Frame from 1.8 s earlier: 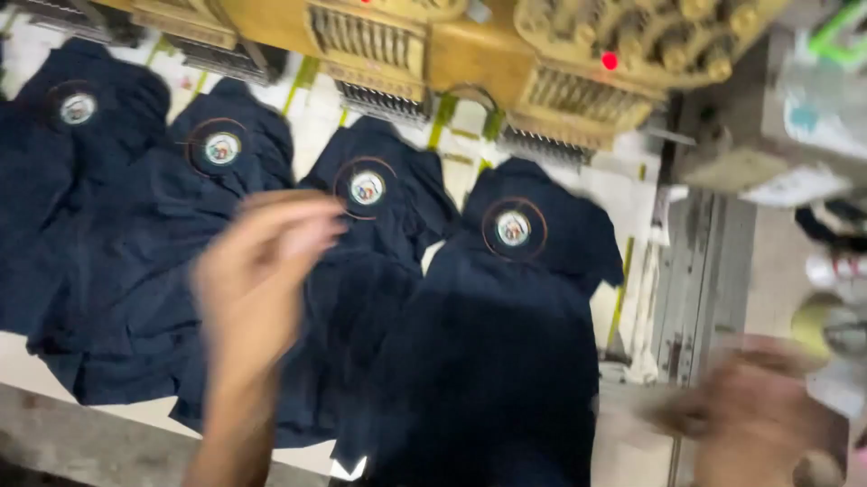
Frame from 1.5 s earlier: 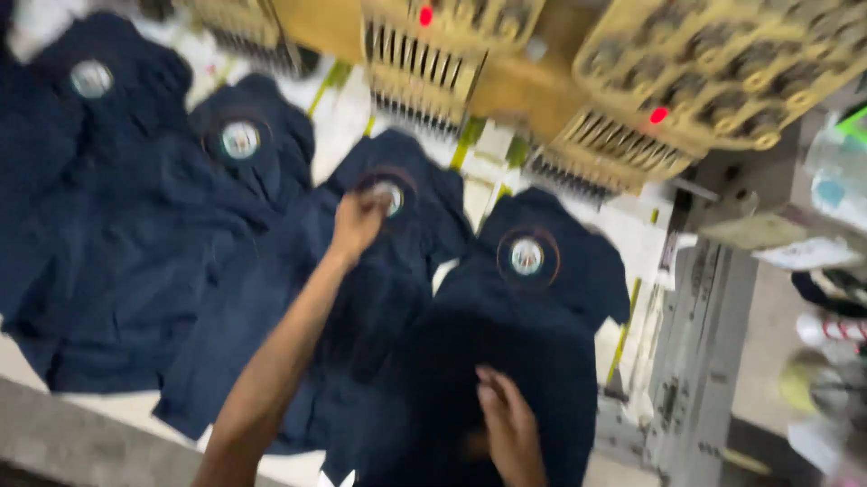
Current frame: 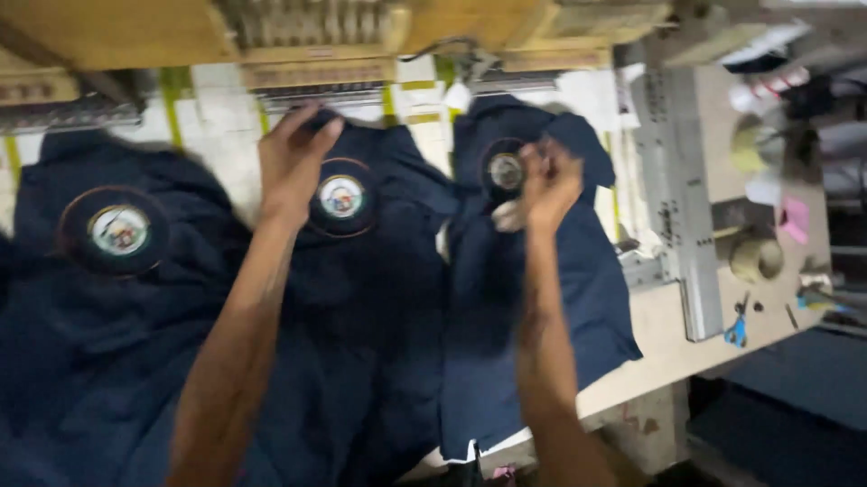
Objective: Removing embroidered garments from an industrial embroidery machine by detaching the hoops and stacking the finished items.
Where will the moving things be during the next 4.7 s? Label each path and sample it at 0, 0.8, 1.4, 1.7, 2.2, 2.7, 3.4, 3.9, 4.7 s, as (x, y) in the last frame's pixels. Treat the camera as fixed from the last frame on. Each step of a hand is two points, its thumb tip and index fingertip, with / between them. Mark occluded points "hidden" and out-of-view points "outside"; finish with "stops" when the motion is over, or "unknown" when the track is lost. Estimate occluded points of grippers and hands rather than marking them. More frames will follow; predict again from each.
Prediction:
navy embroidered shirt: (528, 277) (576, 333) (571, 309) (559, 316) (548, 327) (552, 340) (548, 341) (558, 327) (558, 327)
brown round embroidery hoop: (508, 169) (508, 197) (508, 221) (511, 233) (504, 272) (511, 287) (522, 294) (491, 385) (363, 441)
red thread snips: (539, 156) (630, 263) (554, 176) (590, 264) (572, 299) (560, 360) (597, 344) (551, 386) outside
left hand: (345, 131)/(331, 115) (587, 191)/(538, 200) (569, 220)/(520, 217) (566, 236)/(510, 245) (544, 298)/(485, 300) (543, 319)/(488, 324) (554, 341)/(507, 337) (499, 459)/(502, 446) outside
right hand: (522, 154)/(541, 141) (599, 263)/(606, 231) (549, 183)/(553, 182) (572, 280)/(570, 253) (559, 311)/(554, 310) (557, 344)/(549, 332) (587, 340)/(582, 329) (816, 372)/(773, 368) outside/(383, 484)

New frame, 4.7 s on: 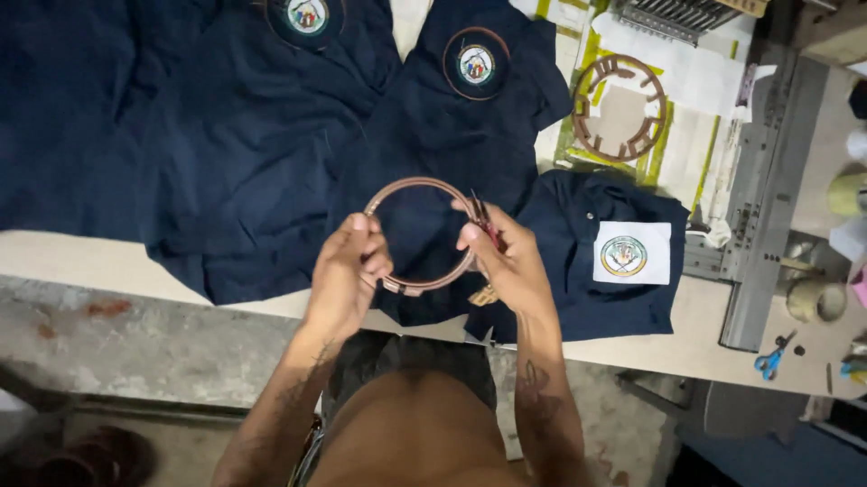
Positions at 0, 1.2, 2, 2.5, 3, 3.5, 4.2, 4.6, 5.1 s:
navy embroidered shirt: (440, 162) (444, 213) (432, 215) (418, 223) (432, 215) (393, 225) (425, 235) stops
brown round embroidery hoop: (419, 234) (378, 98) (386, 135) (360, 209) (337, 227) (118, 193) (44, 123) (74, 121) (112, 103)
brown round embroidery hoop: (475, 64) hidden (442, 106) (423, 182) (409, 203) (267, 193) (220, 164) (248, 184) (261, 157)
red thread snips: (485, 227) (488, 145) (493, 124) (447, 212) (448, 218) (405, 159) (423, 127) (268, 148) (298, 102)
left hand: (369, 223)/(382, 229) (469, 73)/(439, 72) (425, 130)/(420, 146) (392, 185)/(390, 197) (347, 191)/(360, 211) (173, 166)/(211, 166) (98, 120)/(160, 127) (124, 115)/(181, 133) (159, 100)/(189, 115)
right hand: (468, 218)/(460, 201) (470, 153)/(475, 129) (479, 123)/(499, 126) (434, 206)/(434, 202) (439, 225)/(428, 218) (406, 159)/(395, 141) (374, 89)/(418, 68) (245, 126)/(234, 149) (271, 83)/(260, 93)

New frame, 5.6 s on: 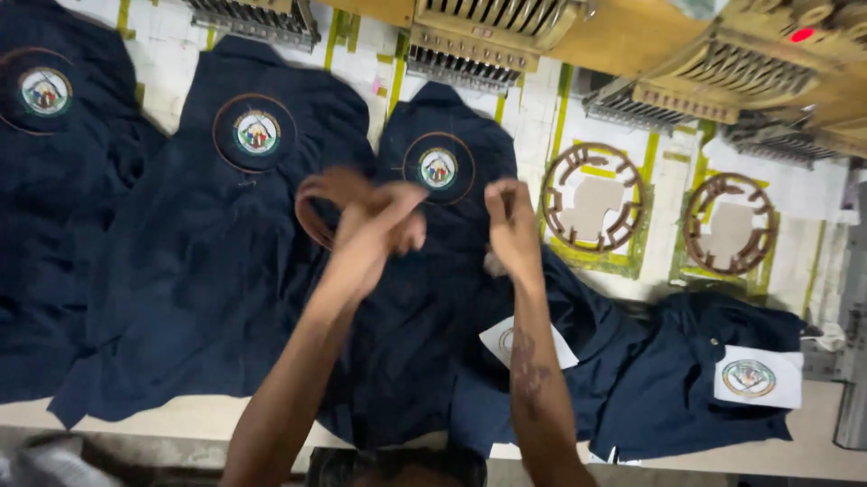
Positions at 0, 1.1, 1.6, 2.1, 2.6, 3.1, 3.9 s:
navy embroidered shirt: (420, 277) (420, 277) (420, 277) (419, 275) (430, 298) (417, 311) (388, 365)
brown round embroidery hoop: (339, 210) (379, 145) (386, 117) (392, 144) (362, 227) (355, 268) (312, 336)
brown round embroidery hoop: (438, 168) (438, 168) (438, 168) (446, 170) (434, 184) (420, 201) (375, 314)
red thread snips: (507, 203) (477, 143) (518, 154) (480, 177) (499, 131) (458, 164) (403, 345)
left hand: (415, 190)/(411, 193) (458, 104)/(458, 112) (457, 75)/(463, 76) (472, 123)/(443, 142) (440, 204)/(432, 196) (424, 249)/(419, 273) (332, 330)/(308, 280)
right hand: (491, 182)/(491, 185) (459, 139)/(468, 131) (499, 141)/(515, 131) (465, 173)/(470, 172) (493, 135)/(504, 130) (458, 172)/(449, 163) (405, 332)/(396, 338)

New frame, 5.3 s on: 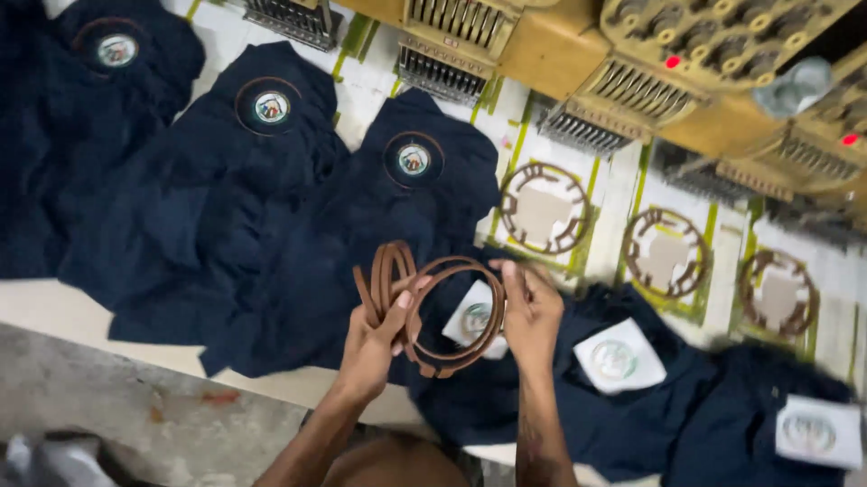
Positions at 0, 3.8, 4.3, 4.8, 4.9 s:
brown round embroidery hoop: (389, 287) hidden hidden (1, 41) (98, 136)
red thread snips: (523, 287) (412, 246) stops
right hand: (510, 270)/(497, 264) (729, 215)/(728, 195) unknown

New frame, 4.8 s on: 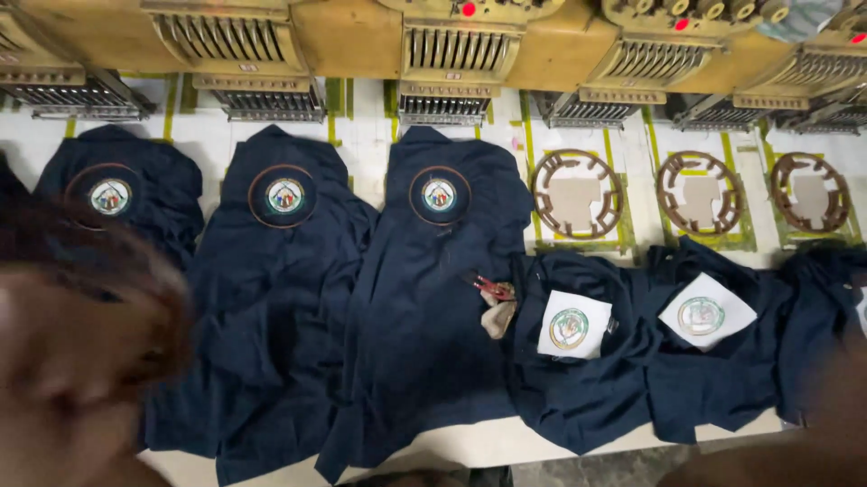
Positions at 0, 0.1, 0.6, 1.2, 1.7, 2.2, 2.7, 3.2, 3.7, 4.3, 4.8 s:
navy embroidered shirt: (427, 304) (427, 304) (427, 304) (427, 304) (427, 304) (427, 304) (432, 299) (438, 315) (436, 314) (437, 338) (428, 353)
brown round embroidery hoop: (108, 291) (217, 333) (363, 230) (381, 186) (385, 178) (390, 176) (396, 188) (388, 256) (386, 261) (383, 300) (379, 344)
red thread snips: (492, 288) (492, 288) (473, 272) (496, 171) (476, 175) (514, 148) (494, 173) (469, 172) (474, 205) (464, 273) (462, 323)
left hand: outside/(21, 267) (126, 305)/(161, 317) (430, 205)/(443, 213) (438, 160)/(436, 167) (439, 139)/(440, 145) (436, 141)/(437, 150) (449, 171)/(439, 186) (434, 242)/(428, 263) (432, 240)/(421, 255) (404, 273)/(405, 294) (401, 322)/(397, 334)
right hand: (818, 276)/(771, 261) (748, 292)/(712, 279) (480, 284)/(482, 268) (494, 176)/(499, 166) (462, 173)/(465, 171) (491, 153)/(514, 135) (473, 182)/(478, 190) (463, 176)/(461, 165) (460, 211)/(461, 196) (458, 284)/(448, 269) (449, 338)/(461, 340)

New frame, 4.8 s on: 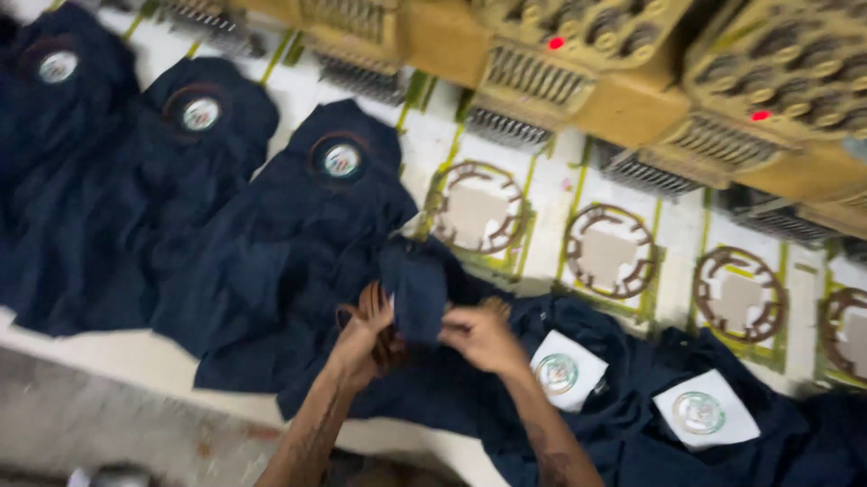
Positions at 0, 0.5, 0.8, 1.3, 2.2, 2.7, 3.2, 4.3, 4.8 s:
navy embroidered shirt: (413, 345) (402, 331) stops
brown round embroidery hoop: (371, 318) (196, 284) (142, 281) (76, 254) (111, 202) (113, 197) (108, 200) (107, 205) (121, 198)
brown round embroidery hoop: hidden (286, 287) (230, 322) (186, 272) (224, 219) (224, 222) (228, 215) (221, 220) (232, 214)
red thread snips: (454, 329) (576, 355) (304, 287) (247, 276) (279, 249) (292, 231) (282, 244) (281, 258) (286, 253)
left hand: (398, 305)/(391, 317) (236, 286)/(256, 271) (152, 290)/(214, 276) (124, 263)/(156, 282) (166, 211)/(182, 214) (154, 212)/(182, 214) (159, 218)/(180, 206) (145, 216)/(166, 209) (160, 212)/(183, 208)
right hand: (437, 338)/(448, 344) (577, 288)/(554, 268) (281, 264)/(276, 285) (218, 264)/(241, 251) (231, 253)/(250, 236) (269, 221)/(262, 225) (248, 239)/(254, 236) (246, 264)/(258, 269) (252, 254)/(268, 262)

